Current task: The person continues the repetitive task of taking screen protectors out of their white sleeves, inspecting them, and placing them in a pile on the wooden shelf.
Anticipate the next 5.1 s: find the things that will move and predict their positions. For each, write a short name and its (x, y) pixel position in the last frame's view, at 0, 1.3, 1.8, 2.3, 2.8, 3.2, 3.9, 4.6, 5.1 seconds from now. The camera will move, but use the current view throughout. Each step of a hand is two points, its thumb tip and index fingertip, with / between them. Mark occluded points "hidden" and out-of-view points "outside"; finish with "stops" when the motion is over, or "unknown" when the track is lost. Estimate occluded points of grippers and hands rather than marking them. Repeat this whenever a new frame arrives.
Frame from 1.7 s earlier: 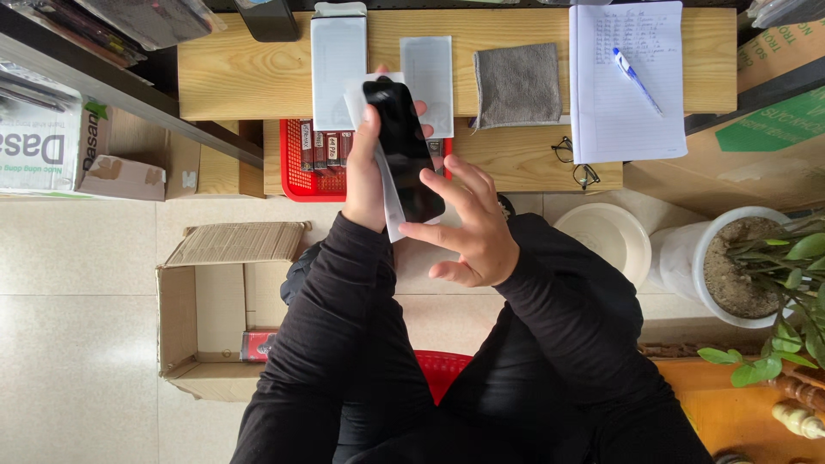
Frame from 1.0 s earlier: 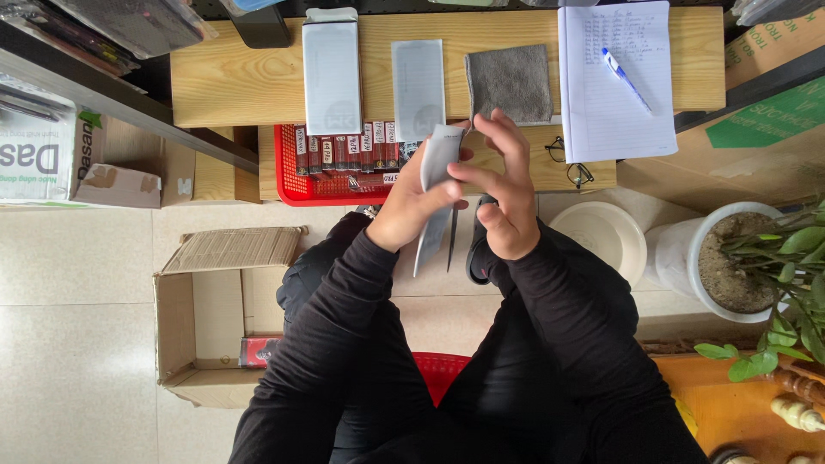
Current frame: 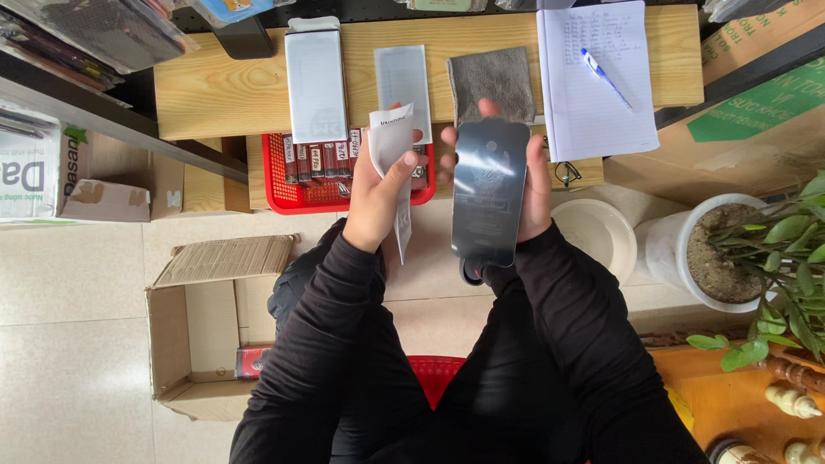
black glass screen protector with eagle print: (489, 192) (469, 195) (469, 195) (469, 195) (468, 186) (451, 169) (421, 175) (513, 183) (496, 208)
white paper sleeve: (396, 178) (408, 185) (409, 186) (409, 185) (415, 184) (432, 188) (395, 207) (435, 220) (421, 214)
left hand: (413, 161)/(398, 116) (429, 155)/(426, 145) (429, 153)/(422, 142) (427, 153)/(423, 142) (442, 167)/(419, 127) (449, 184)/(453, 137) (385, 157)/(441, 159) (436, 187)/(453, 200) (438, 202)/(434, 203)
right hand: (540, 143)/(483, 111) (510, 152)/(469, 123) (511, 151)/(469, 123) (510, 149)/(469, 121) (498, 161)/(484, 116) (486, 158)/(491, 106) (481, 178)/(483, 124) (576, 119)/(515, 94) (510, 154)/(467, 120)

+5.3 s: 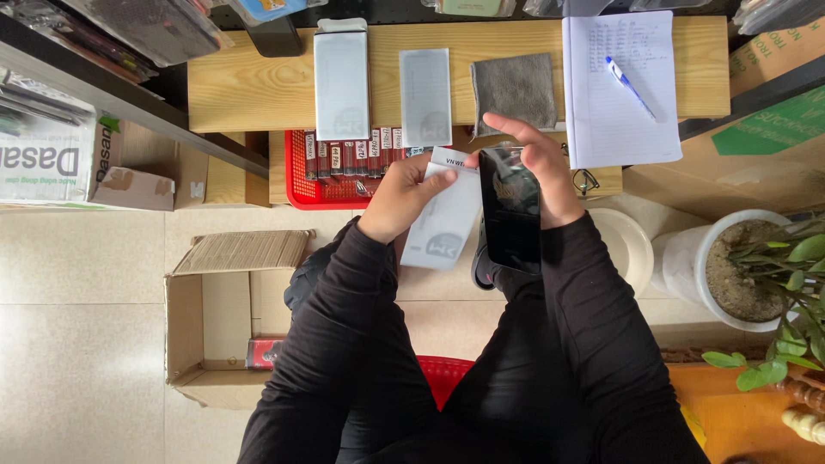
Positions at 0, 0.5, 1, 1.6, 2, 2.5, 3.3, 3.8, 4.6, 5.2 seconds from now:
black glass screen protector with eagle print: (511, 208) (575, 156) (565, 166) (543, 153) (470, 159) hidden hidden hidden hidden hidden
white paper sleeve: (442, 210) (464, 231) (472, 251) (495, 251) (460, 225) (442, 215) (432, 178) (409, 168) (465, 188) (469, 213)
left hand: (461, 174)/(459, 180) (484, 216)/(491, 216) (499, 241)/(501, 241) (506, 226)/(517, 218) (467, 178)/(466, 180) (453, 166)/(449, 173) (435, 154)/(422, 141) (350, 121)/(375, 129) (457, 171)/(441, 190) (480, 197)/(458, 204)
right hand: (527, 157)/(484, 125) (659, 96)/(585, 72) (642, 103)/(562, 82) (625, 100)/(553, 70) (511, 129)/(465, 137) (450, 193)/(452, 158) (429, 219)/(430, 207) (406, 224)/(403, 241) (506, 123)/(506, 169) (478, 144)/(512, 181)

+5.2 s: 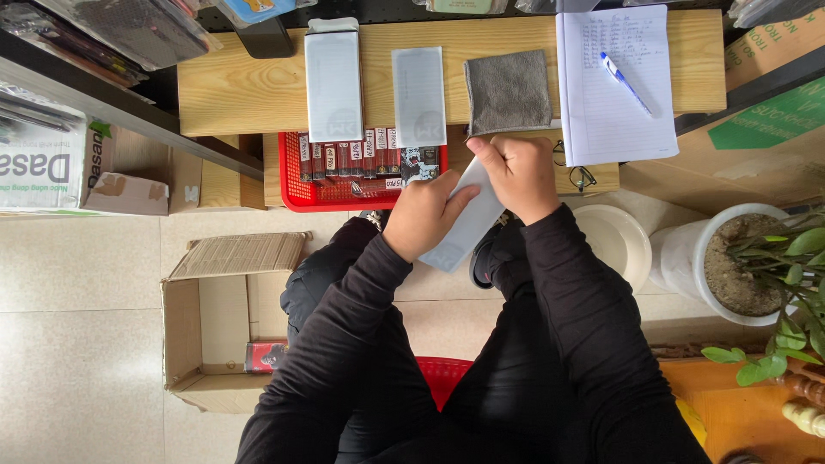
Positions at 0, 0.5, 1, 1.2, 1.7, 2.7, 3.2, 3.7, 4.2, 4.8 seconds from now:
white paper sleeve: (464, 213) (431, 167) (408, 175) (446, 137) (343, 100) (324, 85) (328, 84) stops
white paper sleeve: (419, 97) (419, 97) (419, 97) (419, 97) (419, 97) (419, 97) (419, 97) (419, 97) (417, 97) (439, 119)
left hand: (475, 196)/(452, 204) (410, 141)/(413, 167) (350, 117)/(372, 133) (432, 159)/(428, 144) (347, 102)/(333, 90) (368, 116)/(316, 113) (366, 122)/(318, 110) (417, 136)/(400, 134) (412, 134)/(401, 142) (415, 161)/(422, 149)
right hand: (471, 143)/(506, 180) (451, 165)/(458, 187) (410, 215)/(414, 234) (435, 171)/(440, 200) (431, 181)/(437, 190) (421, 200)/(424, 209) (420, 213)/(427, 204) (434, 204)/(438, 193) (436, 194)/(446, 186) (448, 172)/(445, 182)

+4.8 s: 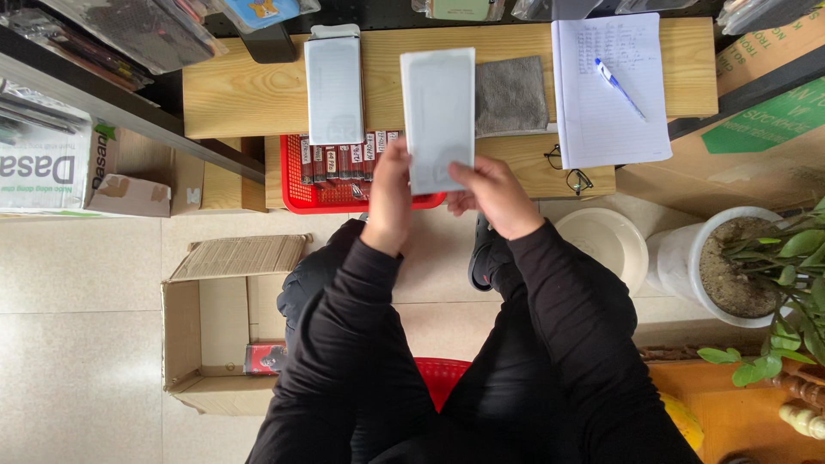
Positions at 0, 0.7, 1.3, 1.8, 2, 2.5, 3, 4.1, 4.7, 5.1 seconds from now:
white paper sleeve: (440, 121) (424, 174) (426, 167) (463, 220) (474, 236) (482, 244) (482, 234) (449, 193) (437, 185) (390, 160)
black glass screen protector with eagle print: hidden hidden (423, 95) (491, 146) (506, 162) (541, 150) (542, 147) (451, 190) (441, 183) (395, 160)
left hand: (416, 162)/(423, 150) (381, 145)/(464, 157) (398, 143)/(466, 165) (445, 181)/(508, 206) (452, 188)/(520, 220) (471, 217)/(530, 226) (469, 199)/(532, 216) (423, 158)/(478, 159) (413, 158)/(455, 151) (360, 136)/(415, 124)
right hand: (449, 172)/(446, 183) (418, 224)/(418, 231) (429, 210)/(425, 213) (544, 158)/(496, 109) (550, 175)/(491, 121) (615, 121)/(569, 81) (623, 100)/(577, 74) (520, 145)/(501, 120) (459, 208)/(438, 156) (407, 278)/(378, 230)

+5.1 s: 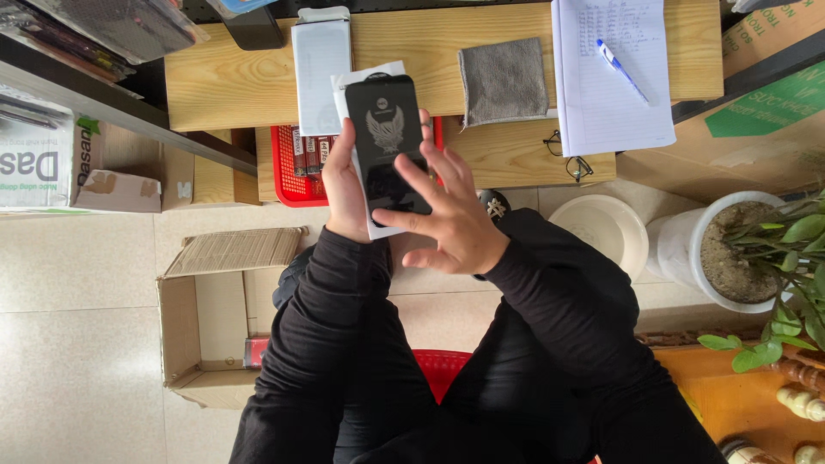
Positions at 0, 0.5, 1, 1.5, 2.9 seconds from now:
white paper sleeve: (383, 151) (415, 169) (434, 179) (390, 157) (397, 159)
black glass screen protector with eagle print: (388, 151) (421, 168) (442, 182) (398, 154) (402, 152)
left hand: (351, 126)/(409, 112) (383, 140)/(433, 135) (416, 152)/(465, 155) (355, 119)/(428, 116) (375, 122)/(430, 122)
right hand: (403, 274)/(372, 225) (429, 234)/(399, 183) (482, 175)/(473, 107) (398, 282)/(364, 239) (401, 278)/(366, 226)

